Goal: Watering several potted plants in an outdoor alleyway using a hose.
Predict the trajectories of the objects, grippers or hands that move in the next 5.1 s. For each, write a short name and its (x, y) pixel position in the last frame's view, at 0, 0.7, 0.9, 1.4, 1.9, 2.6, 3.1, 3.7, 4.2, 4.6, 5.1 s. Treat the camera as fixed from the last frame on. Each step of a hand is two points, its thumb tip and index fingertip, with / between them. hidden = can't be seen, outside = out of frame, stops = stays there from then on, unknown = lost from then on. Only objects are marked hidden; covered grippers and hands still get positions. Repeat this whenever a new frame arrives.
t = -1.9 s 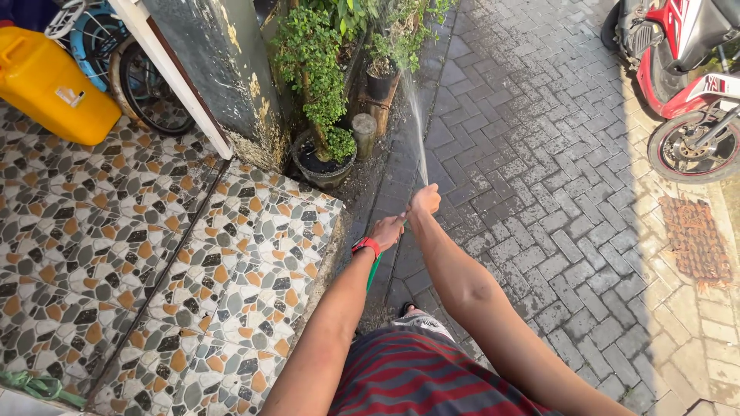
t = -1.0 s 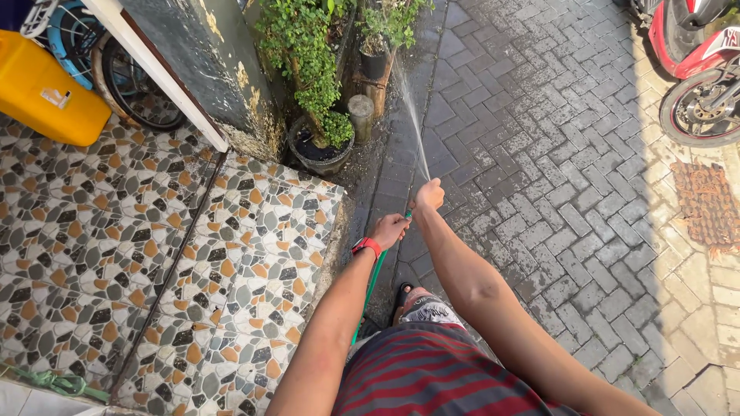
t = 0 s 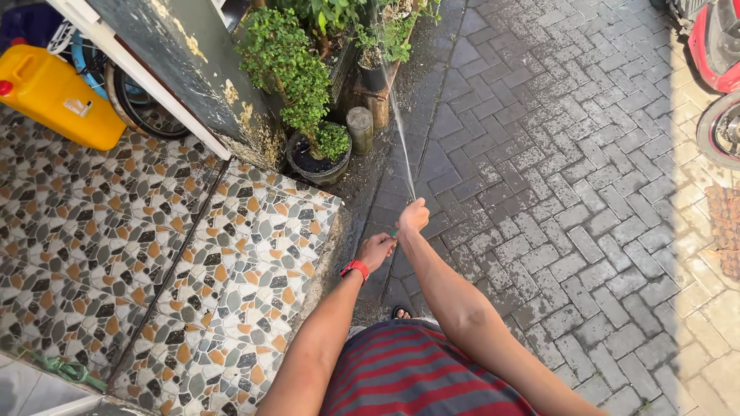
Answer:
green garden hose: (393, 240) (369, 281) (366, 285) (366, 285) (366, 284) (368, 283) (369, 277) (363, 273) (365, 272) (363, 275) (363, 278)
left hand: (396, 237)/(394, 248) (393, 236)/(392, 248) (393, 238)/(392, 250) (391, 239)/(390, 251) (391, 239)/(390, 252) (390, 243)/(390, 254) (390, 238)/(389, 250) (387, 217)/(389, 231) (389, 223)/(389, 238) (389, 230)/(389, 245) (390, 234)/(389, 248)
right hand: (424, 200)/(407, 211) (424, 203)/(408, 211) (423, 205)/(407, 213) (423, 206)/(407, 212) (423, 208)/(408, 214) (420, 210)/(407, 216) (419, 206)/(405, 213) (416, 187)/(402, 194) (417, 194)/(404, 200) (417, 202)/(403, 208) (415, 206)/(405, 211)

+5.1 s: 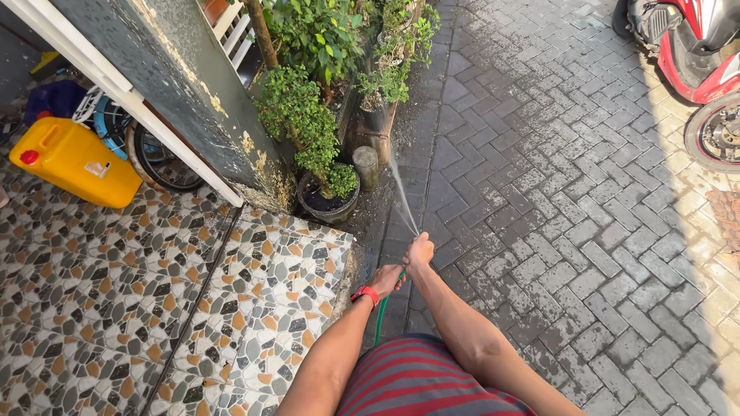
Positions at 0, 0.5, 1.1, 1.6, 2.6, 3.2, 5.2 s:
green garden hose: (380, 312) (382, 315) (383, 317) (379, 321) (376, 329) (376, 326) (377, 224)
left hand: (404, 265)/(404, 279) (403, 265)/(403, 281) (402, 267)/(403, 284) (403, 268)/(403, 285) (398, 272)/(399, 289) (394, 268)/(397, 283) (376, 207)/(381, 222)
right hand: (425, 236)/(416, 241) (422, 236)/(413, 243) (423, 239)/(414, 244) (425, 241)/(415, 247) (418, 244)/(409, 250) (415, 238)/(405, 245) (397, 194)/(392, 205)

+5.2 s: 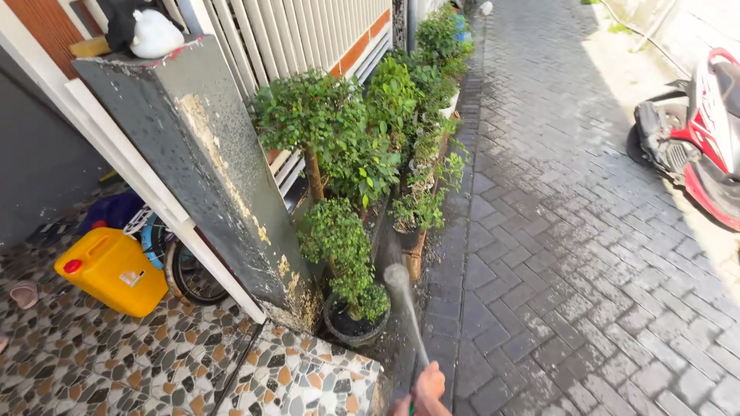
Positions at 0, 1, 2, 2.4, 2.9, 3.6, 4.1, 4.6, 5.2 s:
green garden hose: (412, 409) outside outside outside outside outside outside outside outside
left hand: (413, 391)/(419, 414) (420, 373)/(422, 389) outside outside outside outside stops
right hand: (434, 361)/(427, 373) (448, 376)/(434, 383) outside outside outside outside outside outside outside

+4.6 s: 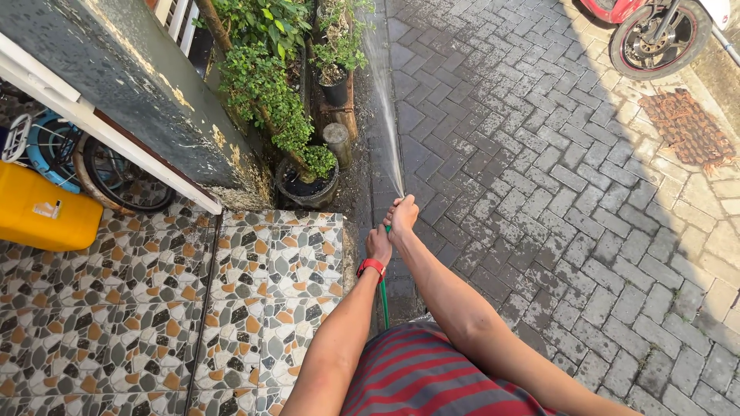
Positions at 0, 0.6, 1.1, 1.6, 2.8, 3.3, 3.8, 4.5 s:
green garden hose: (384, 298) (384, 299) (382, 300) (381, 301) (380, 305) (384, 248) (383, 250) (384, 244)
left hand: (385, 229)/(383, 231) (386, 230)/(383, 230) (385, 229)/(383, 230) (384, 229)/(381, 231) (385, 229)/(382, 230) (383, 246)/(381, 248) (379, 247)/(382, 254) (377, 241)/(381, 250)
right hand: (407, 197)/(397, 203) (400, 194)/(392, 203) (398, 194)/(390, 204) (400, 195)/(392, 204) (397, 194)/(391, 206) (394, 209)/(388, 219) stops

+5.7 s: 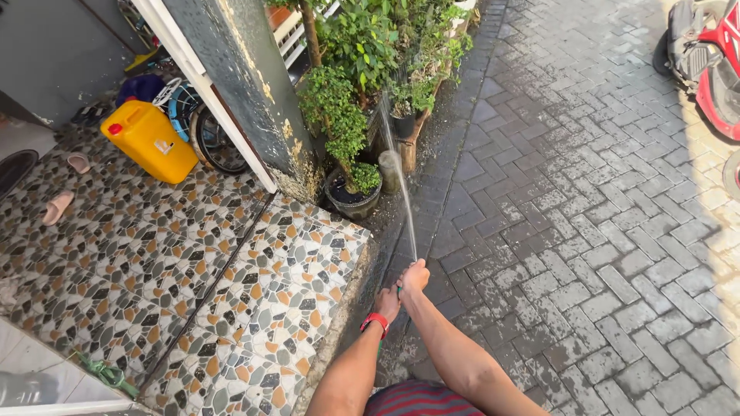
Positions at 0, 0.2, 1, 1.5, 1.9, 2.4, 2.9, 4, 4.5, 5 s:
green garden hose: (399, 291) (404, 301) (392, 385) outside outside outside outside outside outside outside
left hand: (401, 291)/(397, 288) (399, 293)/(403, 310) (409, 310)/(411, 329) (420, 343)/(426, 366) (408, 380)/(417, 400) outside outside outside outside outside
right hand: (420, 260)/(411, 266) (424, 269)/(414, 276) (435, 287)/(425, 294) (444, 311)/(436, 318) (428, 344)/(421, 356) (418, 414)/outside outside outside outside outside

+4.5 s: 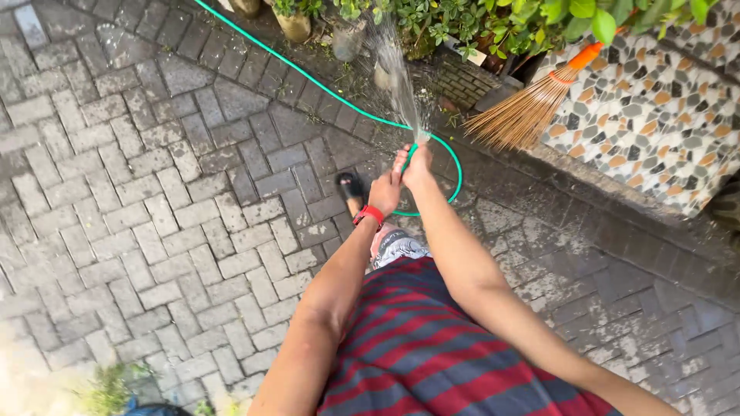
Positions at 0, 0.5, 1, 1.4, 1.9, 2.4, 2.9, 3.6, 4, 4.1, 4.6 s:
green garden hose: (353, 107) (331, 118) (329, 121) (325, 130) (319, 134) (319, 141) (316, 149) (323, 147) (320, 131) (323, 128) (336, 129)
left hand: (397, 170)/(398, 181) (379, 171)/(380, 176) (348, 183)/(350, 187) (378, 162)/(378, 172) (404, 159)/(409, 185) (396, 165)/(394, 186) (386, 182)/(388, 192) (375, 198)/(367, 211) (347, 182)/(354, 174) (340, 187)/(347, 183) (326, 211)/(339, 213)
right hand: (421, 139)/(408, 149) (425, 138)/(414, 147) (451, 178)/(436, 179) (421, 181)/(409, 184) (429, 176)/(419, 182) (424, 178)/(413, 183) (418, 198)/(408, 197) (409, 202)/(396, 201) (418, 181)/(400, 180) (422, 180)/(404, 180) (428, 198)/(408, 193)

